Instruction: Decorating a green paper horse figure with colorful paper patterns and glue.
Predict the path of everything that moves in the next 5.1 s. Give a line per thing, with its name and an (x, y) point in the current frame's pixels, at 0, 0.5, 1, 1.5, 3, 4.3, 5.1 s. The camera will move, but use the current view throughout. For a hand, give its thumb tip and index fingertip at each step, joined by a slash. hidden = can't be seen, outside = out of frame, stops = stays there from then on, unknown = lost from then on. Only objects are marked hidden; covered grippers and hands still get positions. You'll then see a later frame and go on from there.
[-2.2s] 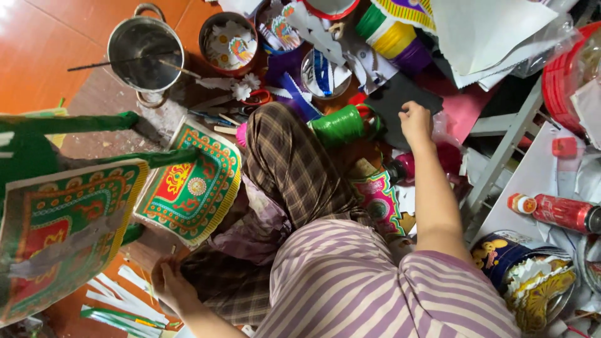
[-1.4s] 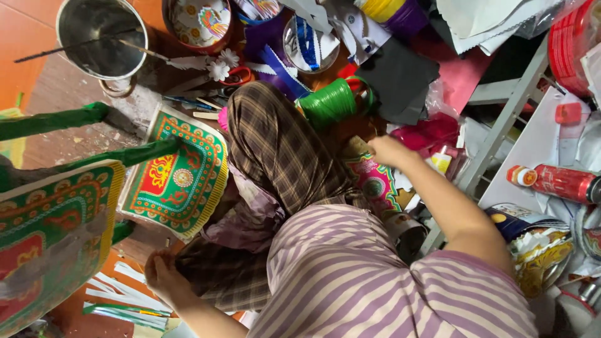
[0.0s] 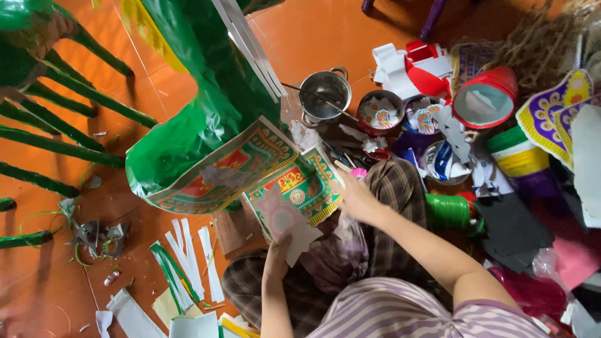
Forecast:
pink patterned paper cutout with white back: (286, 225) (290, 226) (282, 213) (288, 199) (284, 210) (290, 213) (296, 213)
thin glue brush: (342, 111) (328, 101) (342, 130) (325, 220) (285, 218) (289, 233) (294, 205)
left hand: (287, 236)/(293, 231) (293, 242)/(295, 234) (279, 222)/(282, 216) (293, 208)/(286, 210) (293, 221)/(286, 220) (274, 213)/(286, 222) (296, 219)/(303, 226)
right hand: (335, 201)/(326, 178) (333, 112)/(334, 111) (358, 141)/(351, 144) (349, 229)/(339, 222) (305, 223)/(298, 220) (308, 245)/(300, 241) (309, 215)/(305, 215)

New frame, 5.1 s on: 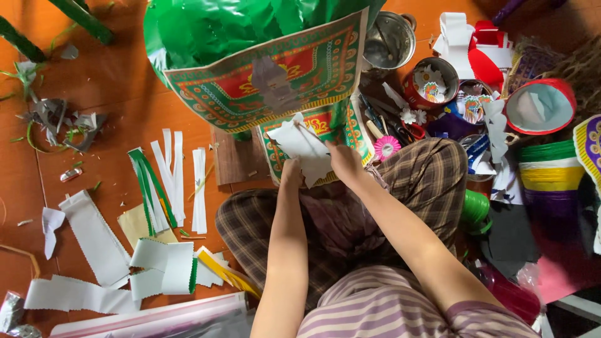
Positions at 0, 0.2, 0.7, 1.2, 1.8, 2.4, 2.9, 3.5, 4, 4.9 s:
pink patterned paper cutout with white back: (302, 148) (302, 149) (299, 147) (302, 140) (301, 139) (311, 156) (321, 210) (283, 215) (185, 3) (193, 19)
thin glue brush: (316, 137) (316, 140) (319, 148) hidden hidden (380, 59) (387, 67) (387, 67) hidden hidden
left hand: (300, 154)/(304, 164) (295, 157)/(299, 165) (296, 144)/(289, 161) (307, 164)/(302, 140) (297, 143)/(296, 145) (296, 162)/(300, 153) (293, 214)/(269, 178) (236, 224)/(240, 218) outside (153, 6)/outside
right hand: (333, 150)/(327, 149) (334, 139)/(332, 143) (343, 160)/(336, 156) (334, 174)/(341, 178) (399, 162)/(389, 152) (397, 87)/(393, 73) (336, 208)/(336, 203) (312, 192)/(311, 183) outside outside

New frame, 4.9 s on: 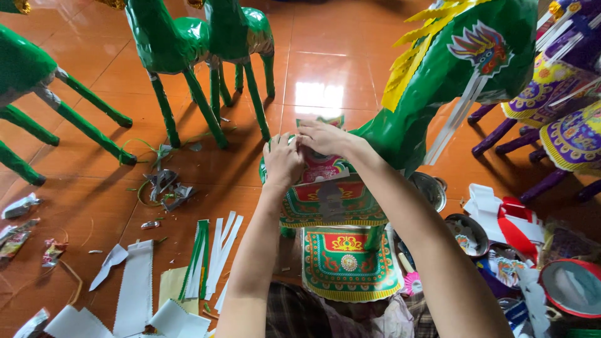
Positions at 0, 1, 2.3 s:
left hand: (302, 144)/(299, 137) (315, 155)/(311, 135) (304, 187)/(299, 137)
right hand: (298, 136)/(294, 127) (329, 166)/(333, 132) (342, 195)/(323, 176)

